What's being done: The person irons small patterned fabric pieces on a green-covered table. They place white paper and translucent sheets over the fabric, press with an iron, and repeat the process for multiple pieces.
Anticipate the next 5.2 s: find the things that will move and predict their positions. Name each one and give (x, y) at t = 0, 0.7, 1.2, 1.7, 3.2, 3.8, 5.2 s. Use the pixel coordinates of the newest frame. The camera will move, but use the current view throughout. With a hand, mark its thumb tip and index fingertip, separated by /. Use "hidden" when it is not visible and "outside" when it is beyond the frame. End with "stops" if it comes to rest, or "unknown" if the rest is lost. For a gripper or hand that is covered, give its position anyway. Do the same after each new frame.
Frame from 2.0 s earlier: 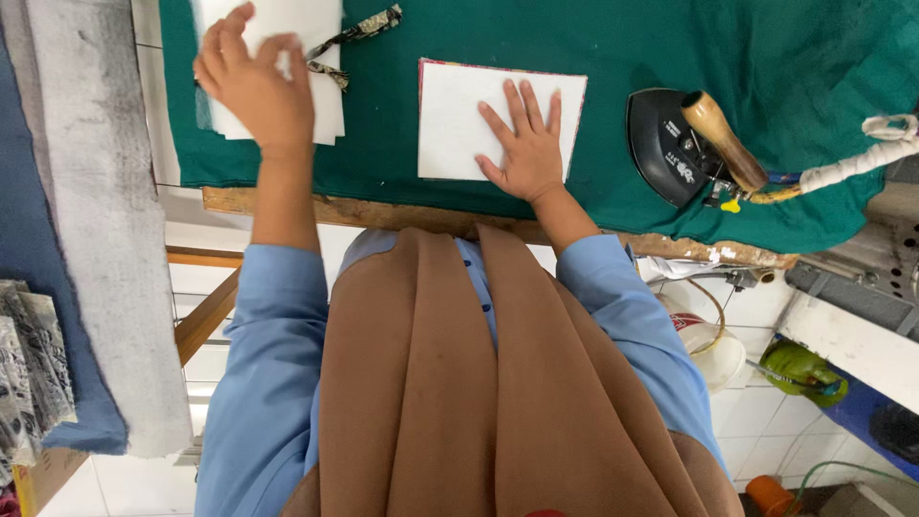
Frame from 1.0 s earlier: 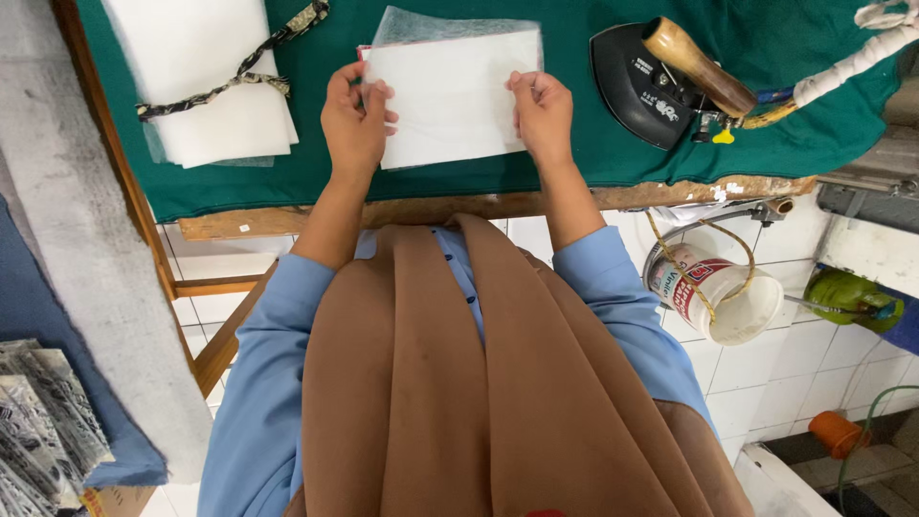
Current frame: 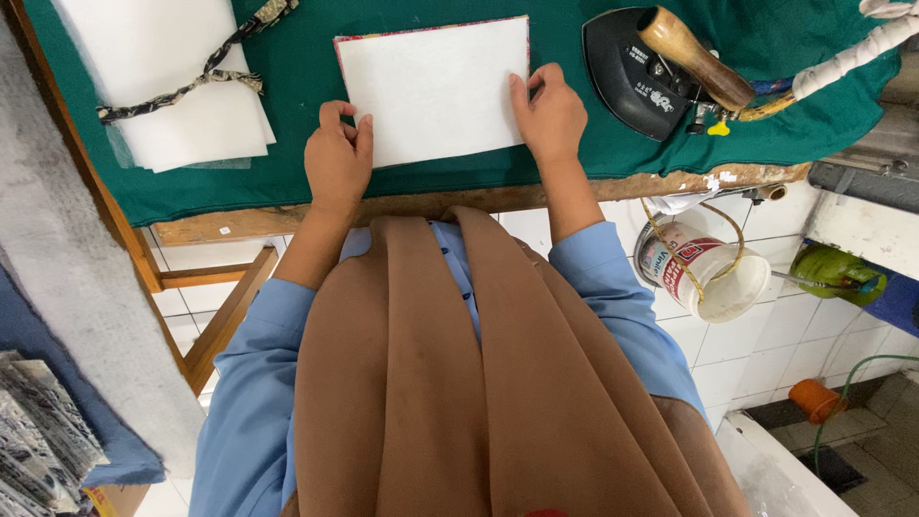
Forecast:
pink patterned fabric piece: hidden hidden outside hidden (453, 86) (447, 87) (461, 97)
left hand: (367, 118)/(349, 111) (405, 73)/(391, 24) outside unknown
right hand: (515, 77)/(536, 83) (499, 103)/(513, 46) (520, 139)/(534, 102) (554, 106)/(565, 68) (513, 30)/(524, 47) (509, 41)/(528, 40) outside

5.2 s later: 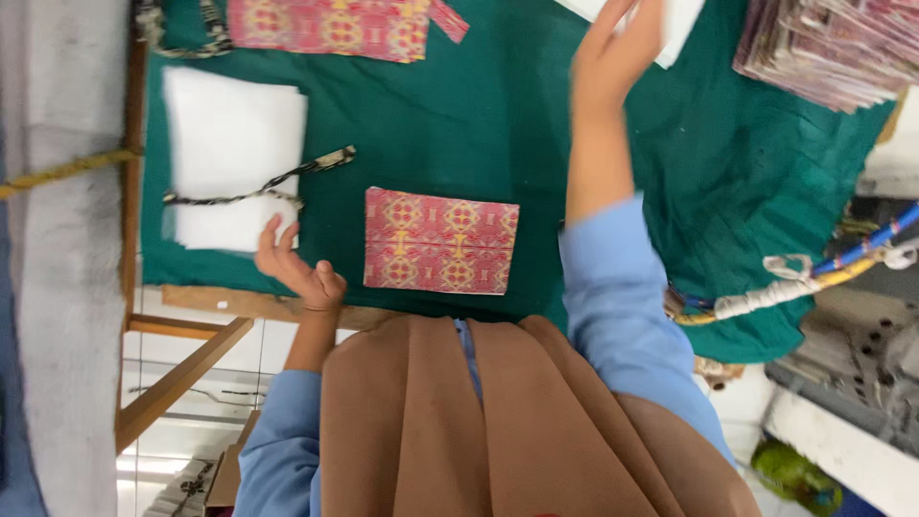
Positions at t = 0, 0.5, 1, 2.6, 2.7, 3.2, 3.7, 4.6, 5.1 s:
white paper sheet: (663, 20) (440, 221) (444, 227) stops
translucent sheet: hidden hidden hidden hidden (258, 134) (255, 165) (250, 205) (483, 283) (527, 258)
left hand: (326, 257)/(299, 216) (371, 258)/(369, 222) (377, 220)/(368, 202) (316, 129)/(300, 130) (290, 123)/(272, 123) unknown
right hand: outside (538, 210)/(540, 189) (512, 220)/(513, 214) (426, 273)/(412, 237) (425, 273)/(411, 236) (425, 275)/(411, 237) (442, 263)/(445, 205) (506, 252)/(497, 233) (594, 238)/(577, 223)

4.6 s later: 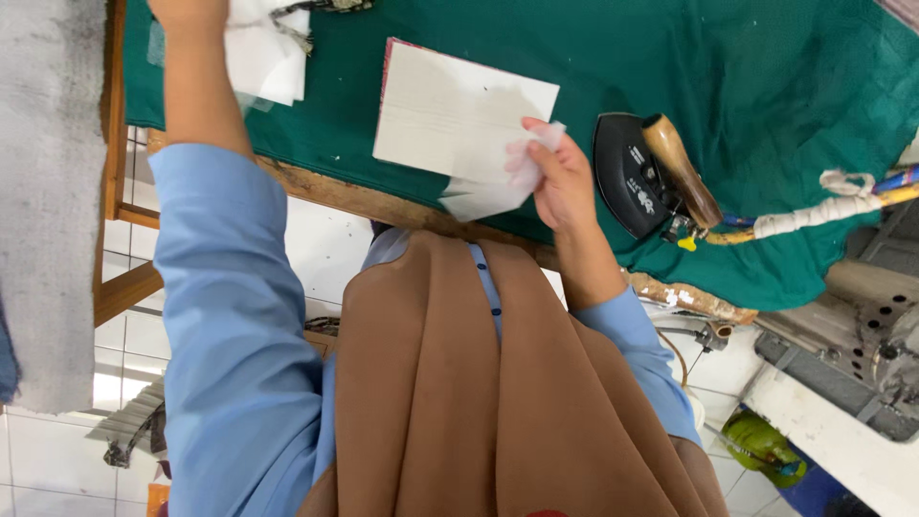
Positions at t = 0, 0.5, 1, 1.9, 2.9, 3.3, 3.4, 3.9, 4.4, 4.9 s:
translucent sheet: (503, 180) (556, 151) (563, 164) (476, 133) (476, 169) (387, 116) (392, 120) (407, 127) (470, 149) (516, 135)
right hand: (534, 143)/(526, 124) (638, 131)/(620, 113) (648, 147)/(630, 127) (579, 152)/(556, 137) (513, 126)/(495, 122) (487, 102)/(493, 100) (484, 98)/(489, 98) (622, 56)/(634, 52) (508, 110)/(491, 111) (577, 92)/(564, 94)

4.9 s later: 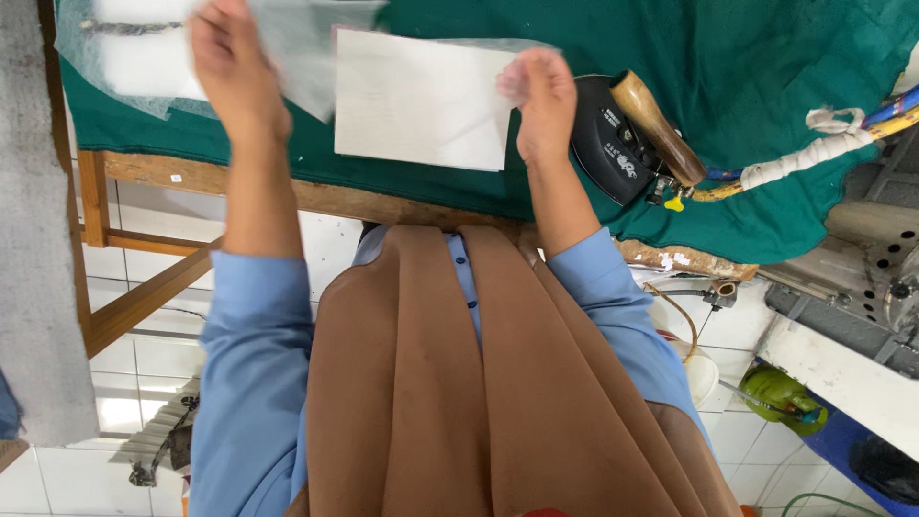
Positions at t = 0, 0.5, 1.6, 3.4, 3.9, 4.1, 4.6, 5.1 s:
translucent sheet: (481, 108) (506, 57) (430, 86) (416, 13) stops
translucent sheet: (304, 50) outside stops
pink patterned fabric piece: hidden hidden hidden outside outside outside (427, 95) (392, 63)
left hand: outside/(234, 7) (301, 3)/outside (351, 87)/(325, 43) outside outside unknown
right hand: (539, 53)/(526, 58) (541, 67)/(525, 69) (499, 98)/(531, 67) (513, 161)/(528, 126) (509, 173)/(523, 147) (510, 168)/(523, 142) (485, 87)/(467, 88) (440, 41)/(432, 45)

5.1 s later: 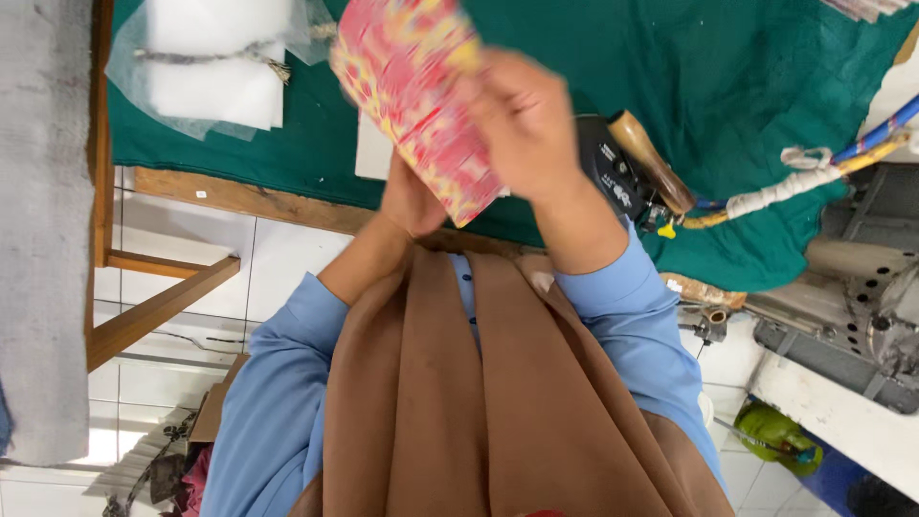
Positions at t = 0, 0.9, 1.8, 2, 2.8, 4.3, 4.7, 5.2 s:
pink patterned fabric piece: (419, 101) (443, 128) (442, 133) (440, 138) (440, 138) (430, 147) stops
left hand: (410, 129)/(454, 111) (378, 125)/(367, 132) (420, 148)/(403, 101) (435, 157)/(423, 108) (433, 166)/(418, 110) (457, 170)/(453, 169) (461, 197)/(458, 194) (411, 145)/(410, 106)
right hand: (470, 82)/(461, 86) (510, 144)/(516, 142) (485, 146)/(501, 110) (457, 159)/(475, 111) (503, 204)/(502, 193) (503, 212)/(497, 193) (540, 178)/(548, 160) (471, 152)/(494, 111)

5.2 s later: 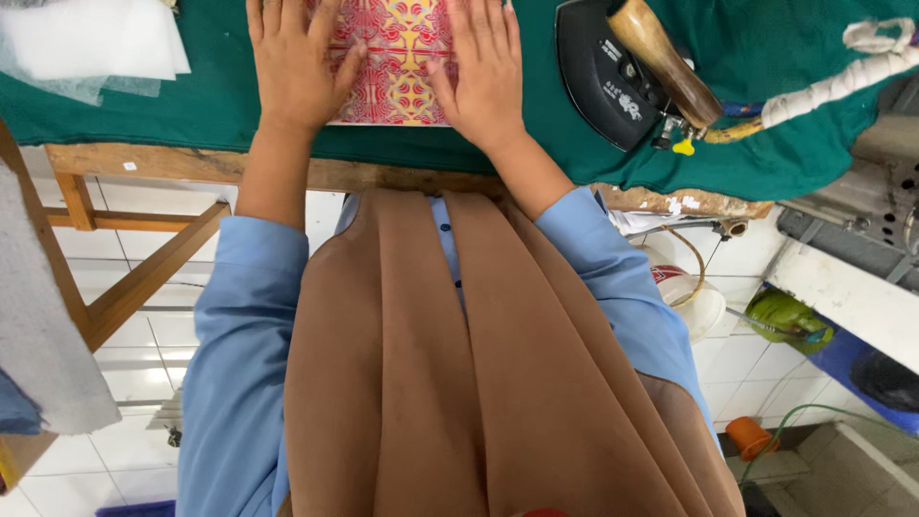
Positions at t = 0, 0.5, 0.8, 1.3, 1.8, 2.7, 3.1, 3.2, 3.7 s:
black iron with wooden handle: (619, 72) (619, 72) (619, 72) (619, 72) (619, 72) (481, 79) (432, 67) (431, 67) (486, 69)
left hand: (359, 56)/outside (345, 54)/outside (295, 54)/(279, 30) (308, 66)/(277, 14) (401, 88)/(370, 10) (321, 93)/(299, 12) (337, 81)/(334, 13) (338, 69)/(341, 13) (347, 68)/(344, 18)
right hand: (434, 56)/outside (429, 68)/outside (501, 50)/(517, 14) (491, 50)/(515, 8) (533, 49)/outside (528, 60)/(540, 61) (464, 66)/(491, 46) (463, 63)/(492, 44) (522, 56)/(542, 45)

